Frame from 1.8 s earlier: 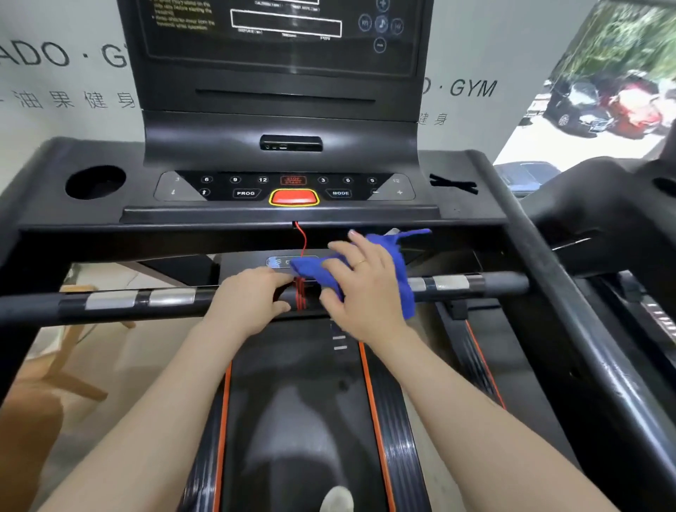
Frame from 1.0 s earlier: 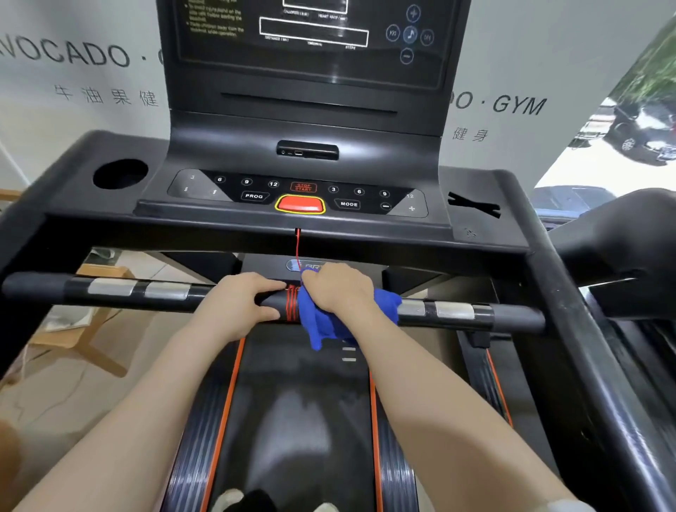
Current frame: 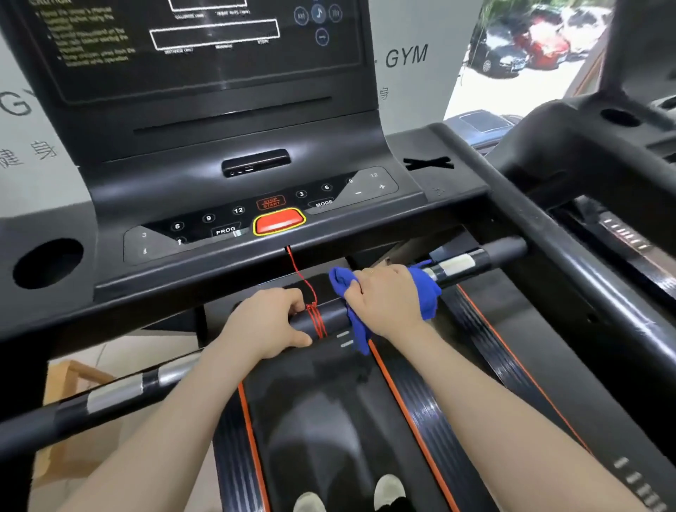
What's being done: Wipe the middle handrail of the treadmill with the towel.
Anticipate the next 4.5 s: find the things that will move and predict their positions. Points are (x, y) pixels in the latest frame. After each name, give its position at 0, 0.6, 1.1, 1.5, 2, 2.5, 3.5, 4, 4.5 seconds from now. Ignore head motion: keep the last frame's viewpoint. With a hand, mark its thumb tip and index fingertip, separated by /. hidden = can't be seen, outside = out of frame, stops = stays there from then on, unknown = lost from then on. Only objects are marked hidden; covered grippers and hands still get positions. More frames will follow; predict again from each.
blue towel: (386, 298) (384, 304) (480, 263) (478, 264) (490, 259) (446, 278) (377, 389) (353, 361) (327, 332)
left hand: (311, 336)/(300, 313) (311, 333)/(302, 310) (390, 289)/(377, 280) (430, 287)/(412, 262) (430, 283)/(411, 259) (365, 295)/(350, 261) (310, 331)/(302, 294) (307, 328)/(299, 293) (305, 330)/(294, 298)
right hand: (357, 282)/(368, 297) (344, 290)/(350, 307) (470, 251)/(470, 266) (441, 266)/(448, 281) (489, 239)/(490, 244) (411, 266)/(418, 273) (398, 352)/(391, 358) unknown

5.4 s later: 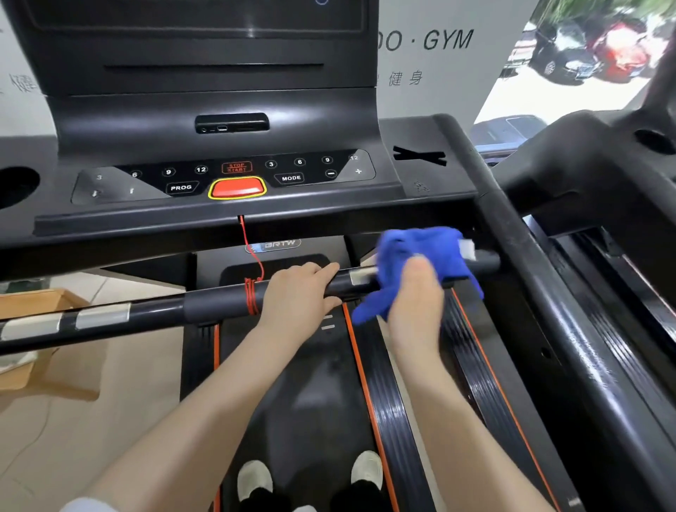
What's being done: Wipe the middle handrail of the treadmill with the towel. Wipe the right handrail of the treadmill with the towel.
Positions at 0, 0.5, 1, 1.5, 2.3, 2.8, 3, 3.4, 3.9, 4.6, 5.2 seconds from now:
blue towel: (420, 264) (445, 269) (426, 272) (454, 256) (429, 189) (432, 159) (433, 167) (438, 189) (429, 174) (440, 136) (422, 140)
left hand: (340, 290)/(336, 255) (341, 290)/(335, 254) (339, 290)/(328, 257) (399, 285)/(383, 251) (387, 208)/(379, 153) (386, 206)/(382, 148) (385, 207)/(380, 150) (384, 209)/(377, 154) (399, 173)/(374, 145) (397, 160)/(388, 111) (417, 177)/(400, 134)
right hand: (400, 256)/(378, 258) (414, 236)/(424, 252) (378, 263)/(384, 275) (461, 218)/(458, 232) (399, 197)/(399, 170) (400, 141)/(402, 122) (399, 153)/(399, 134) (409, 204)/(409, 171) (392, 159)/(389, 136) (426, 102)/(433, 116) (395, 123)/(392, 108)

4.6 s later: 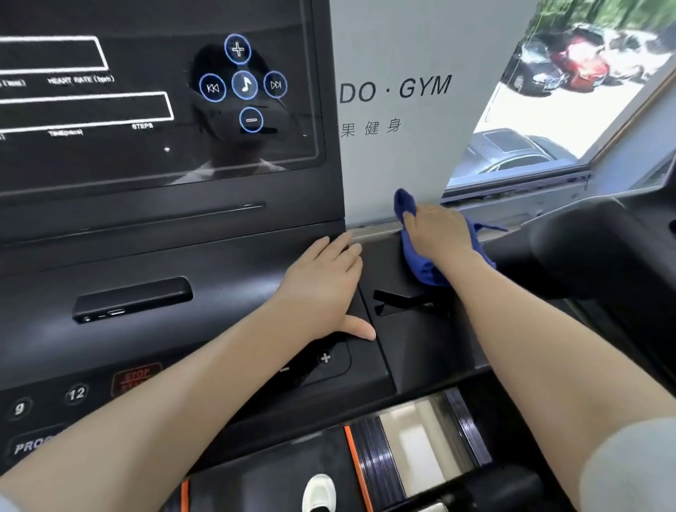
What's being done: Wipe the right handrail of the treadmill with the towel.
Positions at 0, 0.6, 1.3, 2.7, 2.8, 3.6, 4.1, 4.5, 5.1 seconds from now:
blue towel: (433, 248) (412, 263) (451, 278) (464, 266) (475, 275) (468, 270) (496, 338) (482, 325) (545, 410)
left hand: (380, 325)/(363, 242) (411, 345)/(382, 268) (421, 356)/(396, 273) (451, 352)/(416, 260) (452, 354)/(416, 262) (473, 354)/(417, 264) (469, 354)/(419, 265) (464, 351)/(419, 266) (463, 347)/(422, 276)
right hand: (412, 210)/(422, 219) (374, 246)/(369, 220) (445, 254)/(425, 228) (457, 228)/(445, 231) (471, 247)/(450, 261) (463, 239)/(446, 247) (485, 325)/(468, 290) (477, 304)/(460, 293) (533, 413)/(526, 428)

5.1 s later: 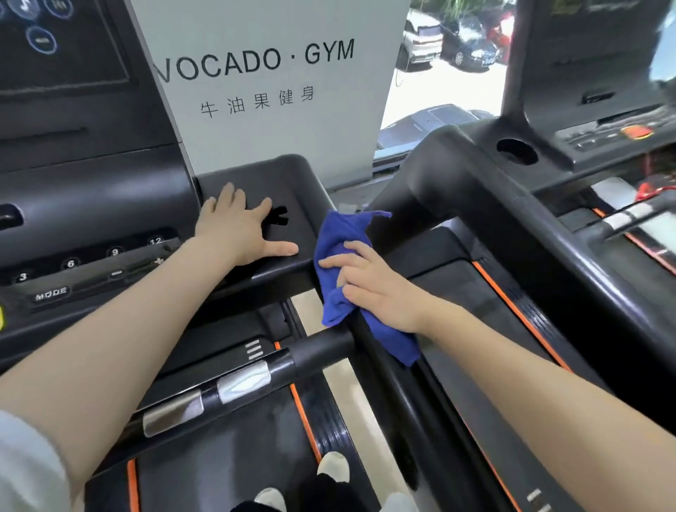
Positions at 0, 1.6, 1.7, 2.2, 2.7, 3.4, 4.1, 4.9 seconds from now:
blue towel: (357, 283) (375, 339) (370, 345) (376, 289) (396, 314) (366, 320) (345, 295) (377, 301)
left hand: (298, 247)/(269, 196) (323, 357)/(321, 324) (326, 357)/(328, 319) (326, 345)/(335, 301) (325, 347)/(333, 302) (332, 359)/(313, 336) (321, 362)/(295, 341) (306, 351)/(321, 320)
right hand: (341, 283)/(348, 303) (359, 312)/(389, 274) (354, 323)/(389, 276) (358, 253)/(352, 269) (361, 267)/(352, 280) (349, 325)/(329, 297) (302, 311)/(328, 311) (353, 286)/(355, 246)

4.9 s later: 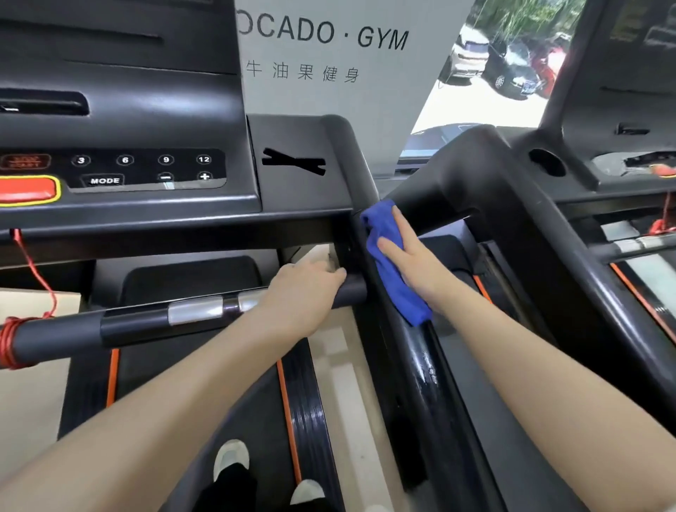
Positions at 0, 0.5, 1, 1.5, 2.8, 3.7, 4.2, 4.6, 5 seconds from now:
blue towel: (393, 262) (425, 338) (400, 299) (399, 318) (429, 384) outside outside outside outside
left hand: (322, 290)/(339, 267) (353, 297)/(339, 273) (358, 291)/(338, 277) (351, 290)/(338, 274) (347, 316)/(369, 260) (460, 463)/(422, 368) outside/(429, 415) outside/(431, 419) outside/(431, 419)
right hand: (376, 242)/(383, 209) (399, 321)/(406, 275) (379, 282)/(394, 260) (375, 315)/(407, 258) (393, 338)/(445, 331) outside outside outside outside

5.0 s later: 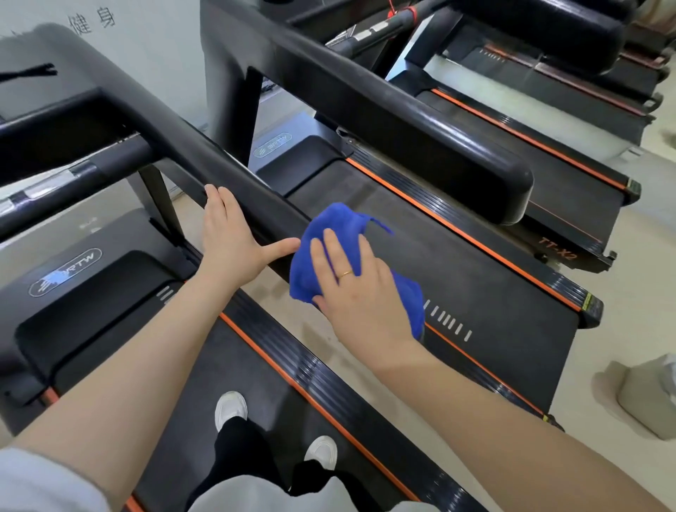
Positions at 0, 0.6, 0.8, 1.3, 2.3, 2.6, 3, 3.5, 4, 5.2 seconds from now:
blue towel: (349, 269) (348, 272) (276, 229) (199, 165) (214, 178) (293, 251) (270, 228) (356, 279) (379, 306) hidden
left hand: (297, 238)/(220, 183) (268, 210)/(224, 187) (192, 200)/(205, 215) (90, 206)/(85, 173) (83, 204)/(88, 172) (79, 200)/(84, 166) (172, 238)/(162, 189) (271, 259)/(238, 214) (335, 265)/(277, 223) (232, 204)/(218, 161)
right hand: (321, 292)/(330, 241) (343, 315)/(303, 269) (267, 258)/(233, 221) (192, 193)/(190, 199) (202, 214)/(197, 207) (283, 276)/(267, 270) (261, 259)/(252, 258) (339, 250)/(336, 241) (369, 290)/(394, 265) unknown

